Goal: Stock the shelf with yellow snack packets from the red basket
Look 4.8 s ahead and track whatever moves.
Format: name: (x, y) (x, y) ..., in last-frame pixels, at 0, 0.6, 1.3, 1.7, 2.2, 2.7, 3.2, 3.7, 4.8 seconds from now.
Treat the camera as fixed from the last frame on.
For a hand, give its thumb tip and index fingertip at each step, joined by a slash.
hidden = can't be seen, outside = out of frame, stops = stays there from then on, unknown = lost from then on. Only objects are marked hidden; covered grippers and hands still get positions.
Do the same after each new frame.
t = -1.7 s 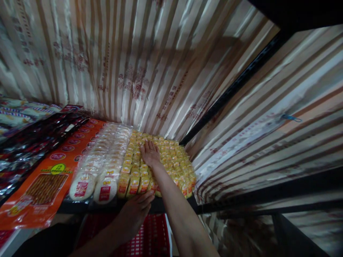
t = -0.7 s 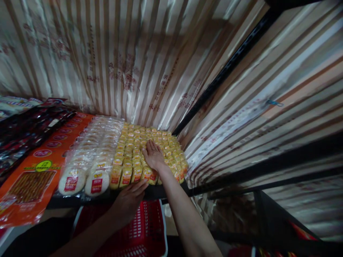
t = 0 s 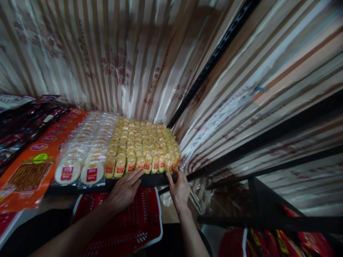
left hand: (137, 184)/(141, 181) (137, 185)/(141, 182) (149, 187)/(157, 183) (173, 156)/(170, 146) (173, 152)/(166, 145) (176, 148)/(170, 141) (183, 148)/(176, 142) (165, 144)/(158, 137) (144, 188)/(151, 178)
right hand: (169, 173)/(173, 169) (169, 172)/(169, 172) (177, 166)/(181, 160) (176, 164)/(180, 158) (173, 163)/(178, 158) (173, 163)/(179, 157) (173, 163)/(179, 157) (173, 163)/(178, 158) (175, 167)/(178, 156)

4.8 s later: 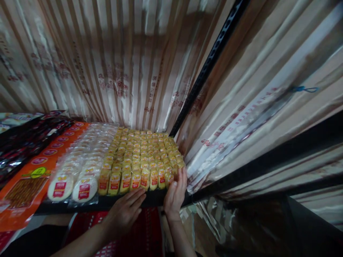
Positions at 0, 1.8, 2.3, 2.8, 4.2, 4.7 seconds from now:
right hand: (175, 183)/(180, 170) (124, 184)/(123, 171) (121, 165)/(125, 154) (112, 150)/(119, 141) (113, 139)/(119, 133) (114, 135)/(120, 130)

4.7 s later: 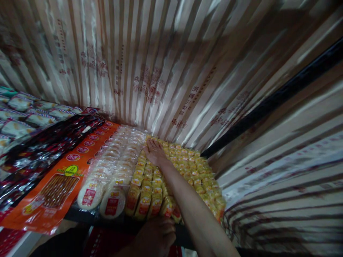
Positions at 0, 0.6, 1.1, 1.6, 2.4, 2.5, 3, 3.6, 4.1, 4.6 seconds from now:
right hand: (144, 145)/(148, 139) (156, 146)/(160, 141) (165, 153)/(171, 148) (174, 155)/(177, 149) (155, 179)/(158, 164) (153, 179)/(156, 165) (152, 186)/(156, 169) (187, 237)/(183, 219) (208, 245)/(203, 224) (209, 238)/(210, 232)

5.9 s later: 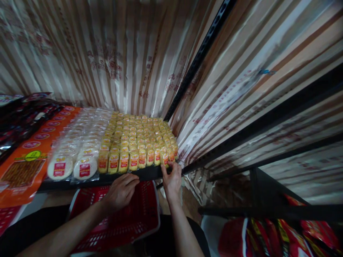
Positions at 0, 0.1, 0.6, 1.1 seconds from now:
right hand: (164, 165)/(168, 163) (165, 165)/(167, 164) (161, 165)/(165, 165) (149, 168)/(152, 170)

